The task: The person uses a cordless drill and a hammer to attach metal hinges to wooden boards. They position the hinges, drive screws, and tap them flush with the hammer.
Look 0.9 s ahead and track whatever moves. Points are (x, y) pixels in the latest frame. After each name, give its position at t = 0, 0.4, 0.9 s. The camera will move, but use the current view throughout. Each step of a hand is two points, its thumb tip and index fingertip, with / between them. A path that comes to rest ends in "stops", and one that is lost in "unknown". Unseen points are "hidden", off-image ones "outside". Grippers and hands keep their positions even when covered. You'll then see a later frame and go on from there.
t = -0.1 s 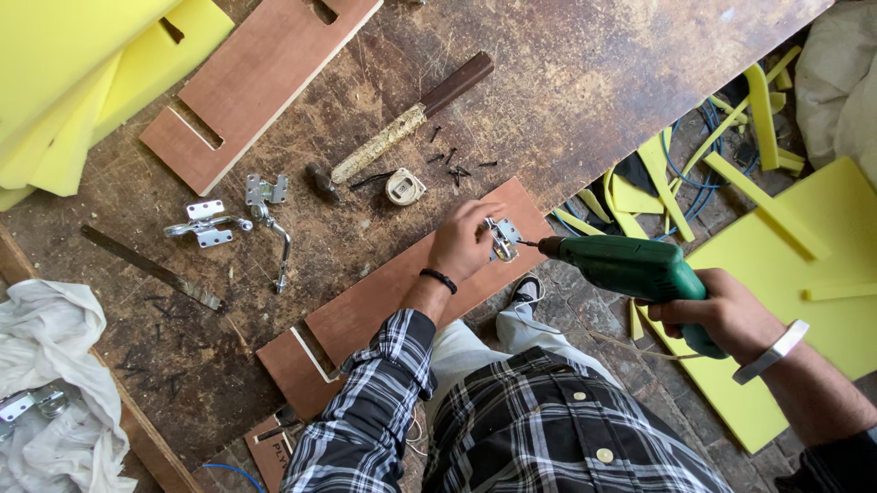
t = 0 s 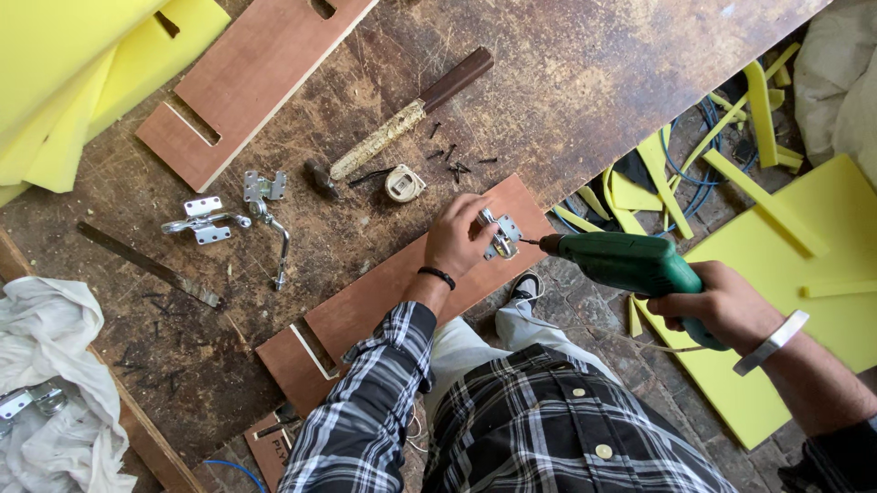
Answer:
green electric drill: (628, 264) (624, 256) (614, 250)
right hand: (650, 306)/(664, 308) (642, 293)/(661, 296) (638, 284)/(652, 278)

